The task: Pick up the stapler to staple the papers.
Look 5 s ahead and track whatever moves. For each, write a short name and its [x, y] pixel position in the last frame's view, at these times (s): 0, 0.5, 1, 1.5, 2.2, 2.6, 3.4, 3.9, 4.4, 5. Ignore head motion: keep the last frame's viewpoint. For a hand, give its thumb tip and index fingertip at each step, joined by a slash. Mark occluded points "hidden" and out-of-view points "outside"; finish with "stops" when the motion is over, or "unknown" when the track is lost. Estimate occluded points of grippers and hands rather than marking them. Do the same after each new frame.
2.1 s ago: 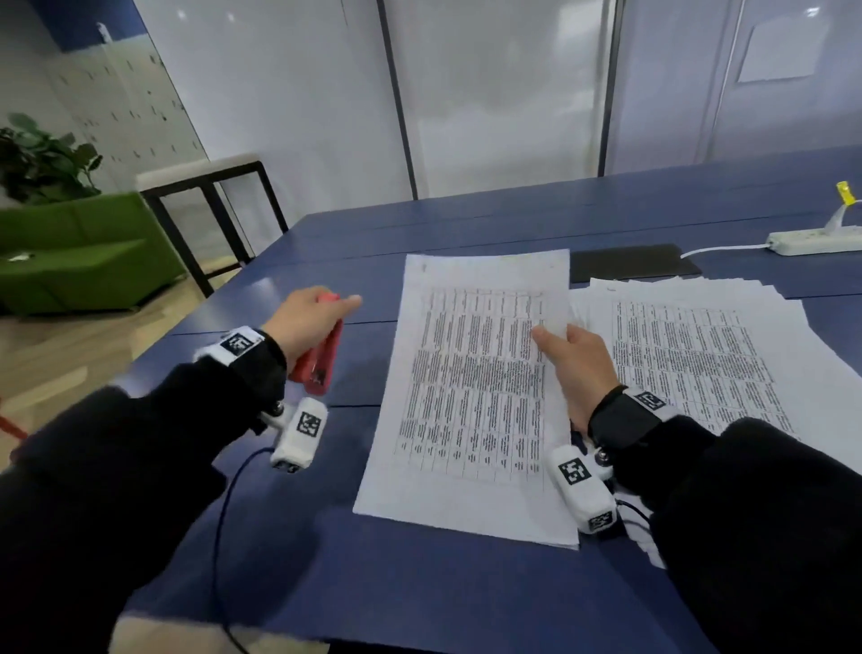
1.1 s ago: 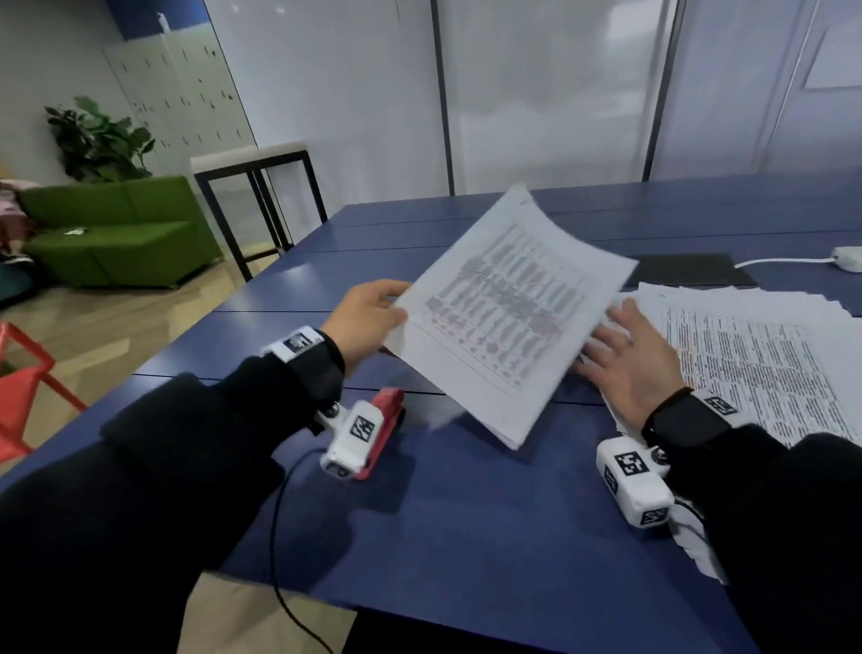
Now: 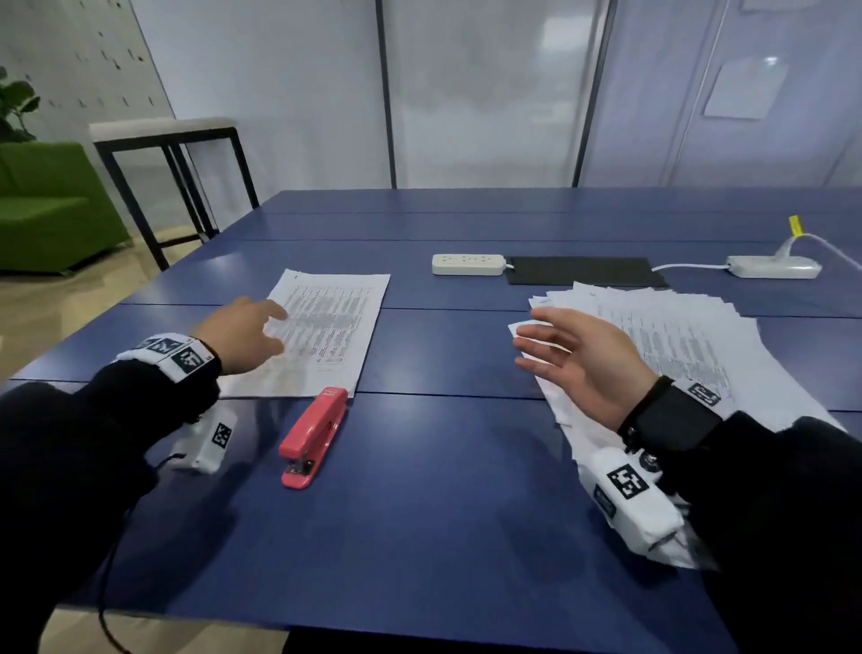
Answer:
red stapler: [312, 436] [312, 436] [315, 445] [317, 453] [339, 468] [423, 398] [454, 415] [428, 429] [437, 405] [488, 391]
stapled set of printed sheets: [680, 353] [673, 383] [647, 449] [540, 466] [546, 474] [545, 472] [547, 476] [546, 474] [539, 464] [539, 464]
left hand: [283, 348]/[283, 321] [543, 450]/[558, 407] [474, 446]/[486, 421] [332, 421]/[324, 398] [362, 454]/[352, 419] [406, 399]/[416, 360] [447, 414]/[442, 397] [419, 429]/[424, 405] [445, 402]/[448, 379] [414, 431]/[419, 431]
right hand: [541, 314]/[531, 316] [681, 375]/[745, 379] [659, 399]/[660, 337] [512, 390]/[489, 341] [481, 494]/[435, 447] [513, 488]/[484, 391] [511, 481]/[498, 365] [514, 486]/[493, 373] [473, 356]/[469, 347] [495, 374]/[498, 374]

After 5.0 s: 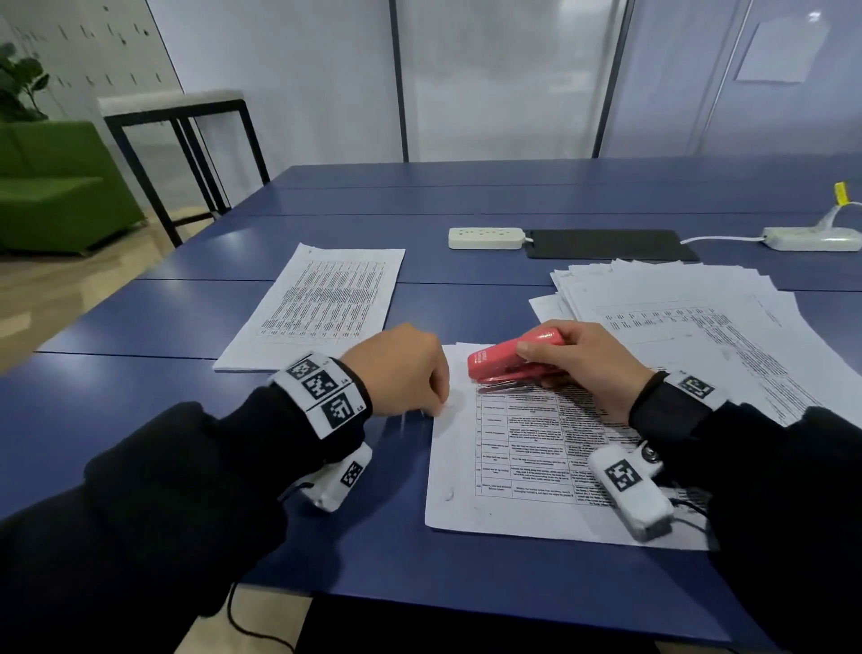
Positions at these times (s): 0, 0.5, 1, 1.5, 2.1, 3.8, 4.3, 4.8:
red stapler: [517, 359] [519, 368] [520, 380] [503, 384] [504, 389] hidden hidden hidden
left hand: [432, 404]/[437, 405] [449, 400]/[449, 396] [431, 407]/[423, 405] [329, 433]/[332, 439] [417, 438]/[431, 436] unknown
right hand: [516, 348]/[519, 348] [523, 351]/[518, 346] [532, 359]/[519, 347] [535, 361]/[519, 348] [528, 361]/[518, 348] unknown

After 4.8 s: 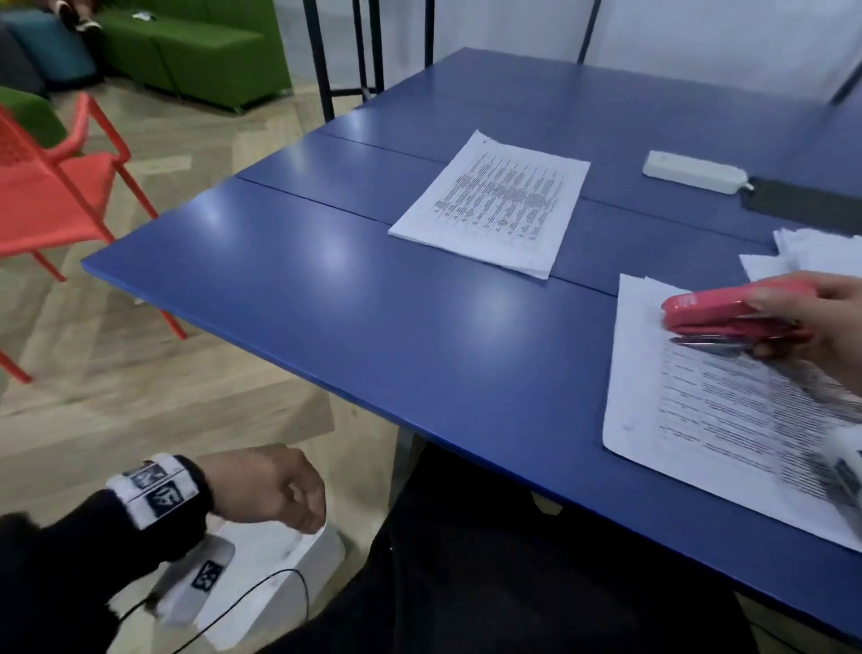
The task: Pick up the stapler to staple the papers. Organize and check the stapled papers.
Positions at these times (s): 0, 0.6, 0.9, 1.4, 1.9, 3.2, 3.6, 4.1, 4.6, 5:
red stapler: hidden [693, 266] [511, 278] [558, 299] stops
stapled set of printed sheets: [741, 411] [741, 411] [746, 418] [738, 328] outside [781, 148] [769, 154] [754, 175] [745, 182] [707, 202]

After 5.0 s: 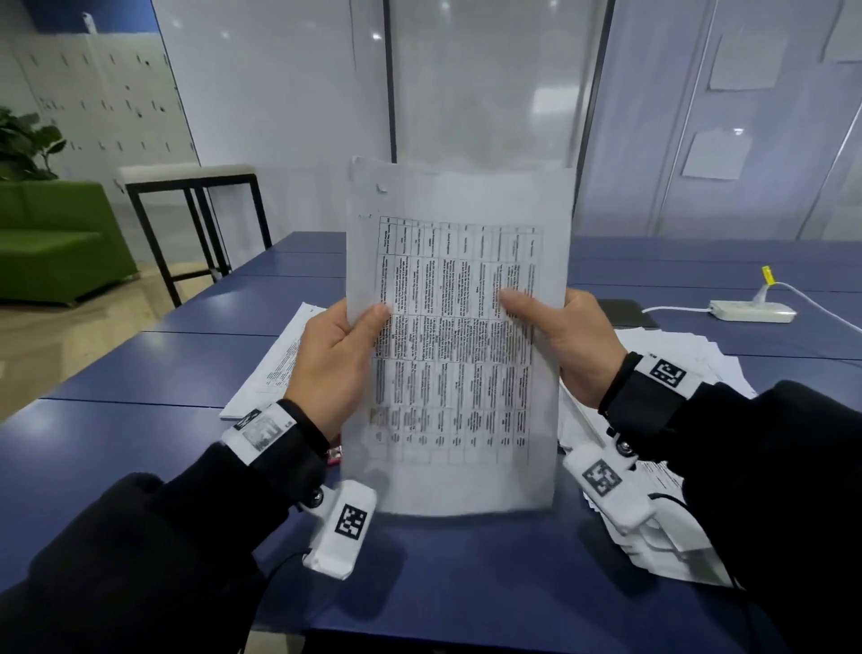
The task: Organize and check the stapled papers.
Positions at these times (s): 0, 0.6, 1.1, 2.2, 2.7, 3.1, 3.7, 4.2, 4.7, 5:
red stapler: [334, 456] [293, 457] [379, 428] [586, 315] [580, 305] [581, 308] [558, 344] [506, 429] [512, 424] [512, 423]
stapled set of printed sheets: [455, 340] [157, 323] [207, 367] [384, 398] [398, 387] [417, 392] [381, 395] [282, 372] [312, 362] [322, 367]
left hand: [381, 307]/[399, 300] [80, 257]/[80, 286] [160, 303]/[165, 328] [367, 321]/[343, 342] [390, 305]/[358, 333] [404, 311]/[371, 336] [355, 317]/[346, 337] [235, 340]/[231, 340] [293, 323]/[270, 334] [267, 359]/[267, 357]
right hand: [506, 297]/[499, 293] [304, 469]/[320, 436] [392, 429]/[393, 432] [610, 259]/[592, 285] [590, 262]/[564, 291] [584, 265]/[568, 295] [550, 304]/[554, 323] [479, 423]/[485, 436] [493, 407]/[494, 436] [492, 408]/[500, 437]

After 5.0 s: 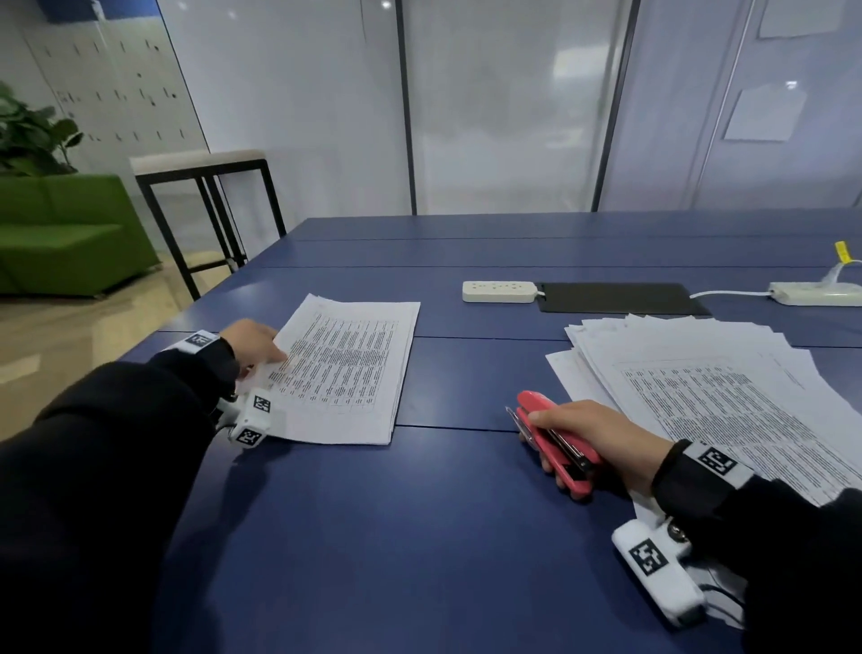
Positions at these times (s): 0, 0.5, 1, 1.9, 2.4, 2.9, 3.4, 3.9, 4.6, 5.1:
stapled set of printed sheets: [339, 367] [344, 361] [353, 359] [360, 346] [360, 346] [359, 345] [358, 345] [345, 356] stops
left hand: [282, 360]/[282, 357] [283, 357]/[282, 352] [291, 355]/[288, 353] [379, 424]/[409, 405] [395, 432]/[409, 407] [393, 430]/[405, 405] [395, 428]/[408, 400] [275, 365]/[258, 370] [282, 433]/[278, 377] [281, 431]/[281, 397]

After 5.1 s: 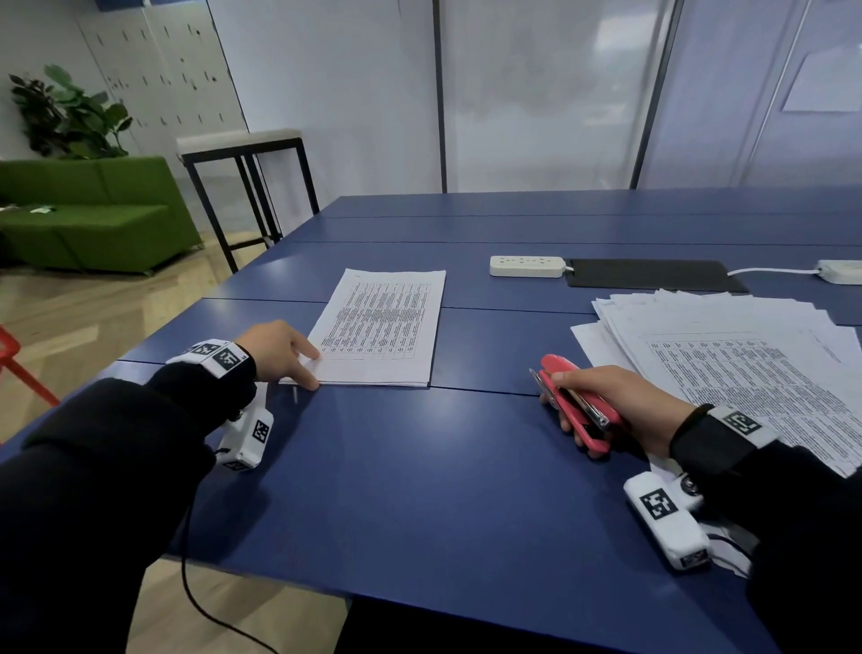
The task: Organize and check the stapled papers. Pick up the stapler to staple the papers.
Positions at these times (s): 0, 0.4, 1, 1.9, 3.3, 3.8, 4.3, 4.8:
red stapler: [576, 403] [570, 399] [496, 422] [471, 389] [517, 423] [528, 429] [503, 422] [500, 431]
set of printed sheets: [743, 380] [743, 380] [770, 416] [601, 487] stops
left hand: [316, 388]/[315, 357] [431, 364]/[432, 322] [471, 429]/[477, 405] [453, 413]/[437, 395] [496, 441]/[484, 419] [509, 439]/[498, 415] [493, 442]/[479, 423] [481, 446]/[470, 422]
right hand: [553, 378]/[551, 411] [535, 380]/[545, 404] [673, 371]/[698, 346] [560, 483]/[540, 396] [575, 487]/[549, 387] stops

